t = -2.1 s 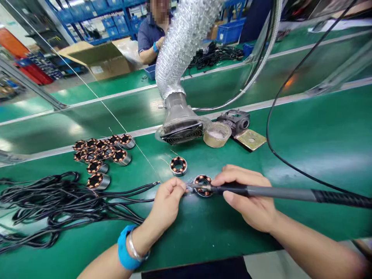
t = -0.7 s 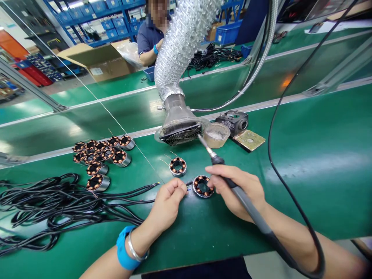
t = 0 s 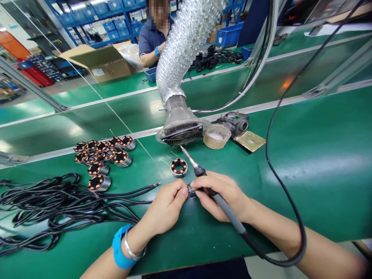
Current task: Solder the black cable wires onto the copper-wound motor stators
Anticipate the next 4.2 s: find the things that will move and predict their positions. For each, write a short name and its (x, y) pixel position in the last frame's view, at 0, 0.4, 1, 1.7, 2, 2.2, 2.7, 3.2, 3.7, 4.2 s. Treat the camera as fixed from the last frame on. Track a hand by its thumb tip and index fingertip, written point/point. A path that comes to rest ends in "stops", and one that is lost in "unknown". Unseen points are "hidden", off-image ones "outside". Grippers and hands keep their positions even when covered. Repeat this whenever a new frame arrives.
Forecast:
soldering iron: (217, 198) (215, 201) (213, 195) (264, 211) (264, 206) (262, 206) (254, 236) (264, 231) (269, 224) (259, 163)
thin solder wire: (103, 100) (99, 102) (96, 104) (101, 103) (104, 104) (103, 104) (104, 104) (105, 104) (102, 103) (99, 100)
right hand: (201, 191)/(194, 186) (196, 191)/(191, 190) (200, 186)/(194, 183) (235, 201)/(224, 185) (235, 200)/(227, 191) (233, 200)/(226, 192) (229, 224)/(216, 214) (235, 220)/(224, 209) (241, 214)/(231, 201) (241, 155)/(240, 143)

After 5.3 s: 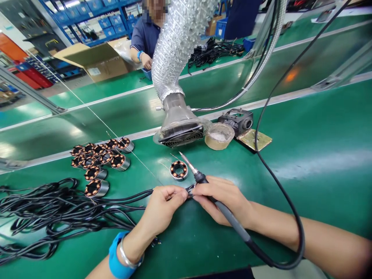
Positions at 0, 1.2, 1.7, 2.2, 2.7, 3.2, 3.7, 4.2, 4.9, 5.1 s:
soldering iron: (219, 204) (225, 205) (241, 202) (221, 193) (221, 195) (222, 198) (225, 196) (224, 198) (230, 216) (225, 211)
copper-wound motor stator: (203, 192) (211, 202) (242, 269) stops
copper-wound motor stator: (178, 170) (178, 170) (187, 179) (205, 189) (208, 192) (207, 194) (208, 193) (208, 197) (213, 212) (209, 209)
black power cable: (137, 208) (165, 240) (175, 250) stops
black power cable: (139, 195) (139, 195) (139, 195) (139, 195) (138, 211) (142, 215) (107, 211) (115, 217) (128, 228) (130, 228)
thin solder wire: (93, 112) (115, 97) (120, 93) (117, 97) (108, 124) (91, 106) (99, 88) (93, 90) (84, 93) (72, 96)
left hand: (189, 192)/(189, 199) (169, 186)/(175, 179) (176, 178)/(179, 172) (187, 182)/(181, 189) (200, 195)/(188, 198) (206, 211)/(197, 216) (124, 183)/(123, 186) unknown
right hand: (200, 196)/(194, 194) (205, 207)/(201, 193) (216, 199)/(220, 189) (203, 198)/(204, 181) (205, 202)/(205, 183) (205, 203)/(205, 184) (203, 200)/(204, 180) (205, 203)/(205, 185) (205, 207)/(202, 201) (201, 205)/(200, 198)

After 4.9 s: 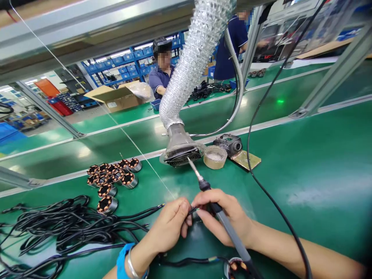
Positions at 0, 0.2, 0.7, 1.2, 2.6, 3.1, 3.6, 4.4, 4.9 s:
soldering iron: (221, 215) (218, 213) (211, 225) (209, 221) (249, 195) (246, 193) (244, 216) (249, 221) (247, 216)
copper-wound motor stator: (208, 212) (206, 213) (202, 218) hidden (207, 206) stops
black power cable: (142, 227) (145, 227) (142, 231) (141, 229) (143, 223) (144, 222) (145, 221) stops
thin solder wire: (119, 126) (112, 128) (121, 129) (124, 129) (122, 132) (123, 132) (123, 134) stops
left hand: (189, 201)/(190, 220) (193, 207)/(194, 219) (186, 199)/(185, 214) (190, 208)/(190, 220) (188, 196)/(185, 205) stops
right hand: (203, 212)/(199, 203) (201, 212)/(198, 203) (196, 217)/(193, 214) (194, 209)/(186, 208) (229, 192)/(221, 188) (225, 192)/(219, 189) (224, 212)/(213, 203) (228, 216)/(217, 206) (226, 209)/(216, 194)

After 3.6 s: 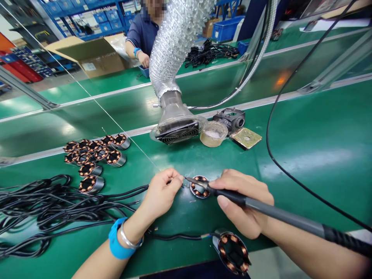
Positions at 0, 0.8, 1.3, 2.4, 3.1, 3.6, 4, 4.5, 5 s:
soldering iron: (247, 201) (253, 207) (253, 203) (216, 194) (241, 195) (253, 185) (250, 195) (262, 211) (263, 208)
black power cable: (131, 205) (132, 203) (132, 203) (130, 213) (135, 215) stops
thin solder wire: (95, 100) (96, 101) (97, 102) (89, 101) (87, 108) stops
right hand: (222, 195)/(212, 187) (226, 200)/(216, 191) (225, 192)/(217, 178) (193, 186)/(189, 180) (215, 185)/(204, 171) (226, 184)/(218, 180) (225, 192)/(215, 188) (231, 203)/(219, 195) (232, 199)/(221, 189)

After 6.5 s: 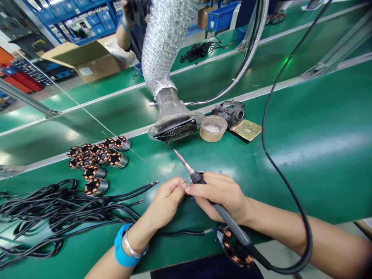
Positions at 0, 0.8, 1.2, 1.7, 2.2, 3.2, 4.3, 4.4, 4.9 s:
soldering iron: (217, 206) (215, 193) (244, 198) (264, 206) (254, 214) (262, 222) (267, 229) (267, 229) (286, 224)
black power cable: (135, 214) (141, 215) stops
thin solder wire: (87, 112) (83, 114) (78, 111) (89, 119) (91, 120) (91, 119) (89, 117) (89, 117) (85, 114)
left hand: (188, 182)/(182, 196) (182, 178)/(181, 190) stops
right hand: (198, 190)/(188, 192) (197, 182)/(192, 180) (216, 184)/(206, 171) (233, 200)/(225, 188) (228, 207)/(216, 196) (233, 209)/(221, 197) (237, 214)/(225, 203) (237, 214)/(225, 203) (248, 206)/(239, 192)

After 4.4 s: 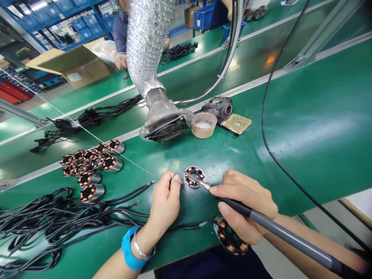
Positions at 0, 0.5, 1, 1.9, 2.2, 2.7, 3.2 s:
soldering iron: (252, 215) (267, 208) (252, 152) (209, 193) (209, 189) (207, 187) (207, 185)
black power cable: (139, 213) (138, 215) (134, 216) (130, 212) (130, 210) (129, 210) (128, 213)
thin solder wire: (77, 123) (73, 121) (71, 115) (73, 115) (77, 112) (72, 122) (74, 112)
left hand: (178, 174)/(178, 186) (177, 175)/(178, 187) (176, 173)/(178, 185) (179, 179)/(177, 181) (181, 180)/(175, 183) (174, 175)/(173, 180) (179, 177)/(181, 179)
right hand: (225, 204)/(213, 195) (235, 195)/(224, 183) (227, 147)/(223, 136) (193, 183)/(186, 185) (191, 182)/(187, 179) (191, 181)/(185, 176) (190, 181)/(183, 173)

